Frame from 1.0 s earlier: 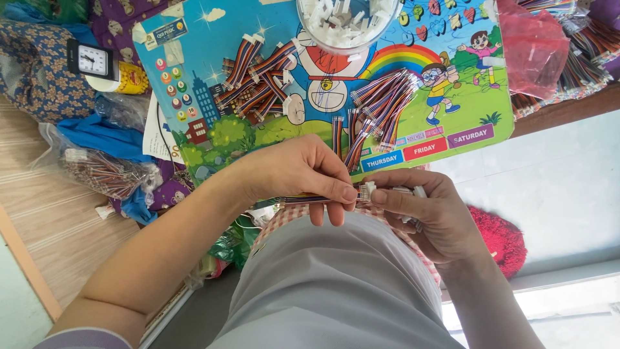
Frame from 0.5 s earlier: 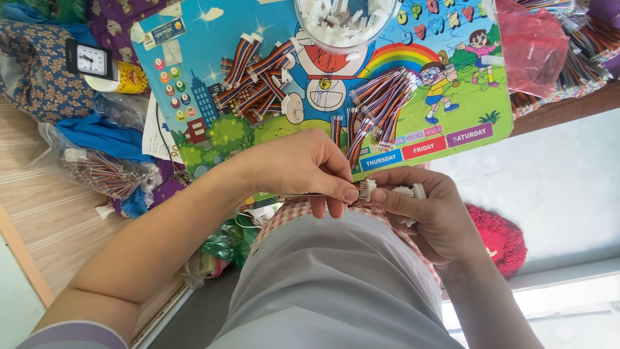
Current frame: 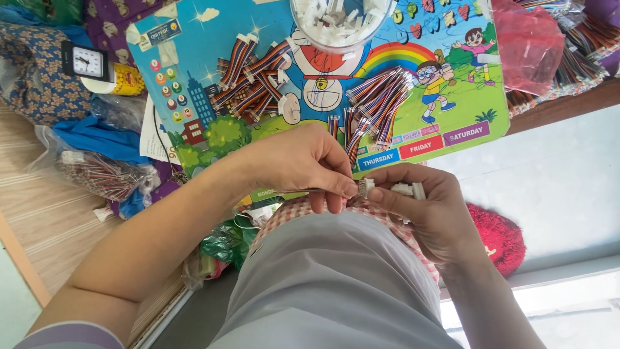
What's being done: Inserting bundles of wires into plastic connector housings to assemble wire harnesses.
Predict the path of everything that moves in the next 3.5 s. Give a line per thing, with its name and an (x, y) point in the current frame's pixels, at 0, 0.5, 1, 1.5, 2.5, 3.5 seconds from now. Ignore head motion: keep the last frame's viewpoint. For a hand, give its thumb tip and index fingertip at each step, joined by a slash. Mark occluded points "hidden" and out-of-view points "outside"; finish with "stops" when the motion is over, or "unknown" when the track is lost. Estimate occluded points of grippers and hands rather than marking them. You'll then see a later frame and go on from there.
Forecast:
multicolored wire bundle: (310, 191) (346, 173) (345, 165) (340, 166) hidden hidden
white plastic connector housing: (366, 187) (367, 176) (365, 170) (357, 170) hidden hidden
bunch of white connector housings: (409, 191) (404, 187) (400, 180) (388, 178) hidden hidden
left hand: (350, 192)/(359, 196) (353, 182)/(362, 193) (348, 172)/(353, 192) (343, 168)/(348, 184) (331, 141)/(314, 145) (359, 147)/(365, 140)
right hand: (364, 196)/(365, 178) (363, 185)/(369, 174) (362, 179)/(365, 169) (352, 177)/(355, 169) (355, 165)/(346, 170) (346, 162)/(342, 160)

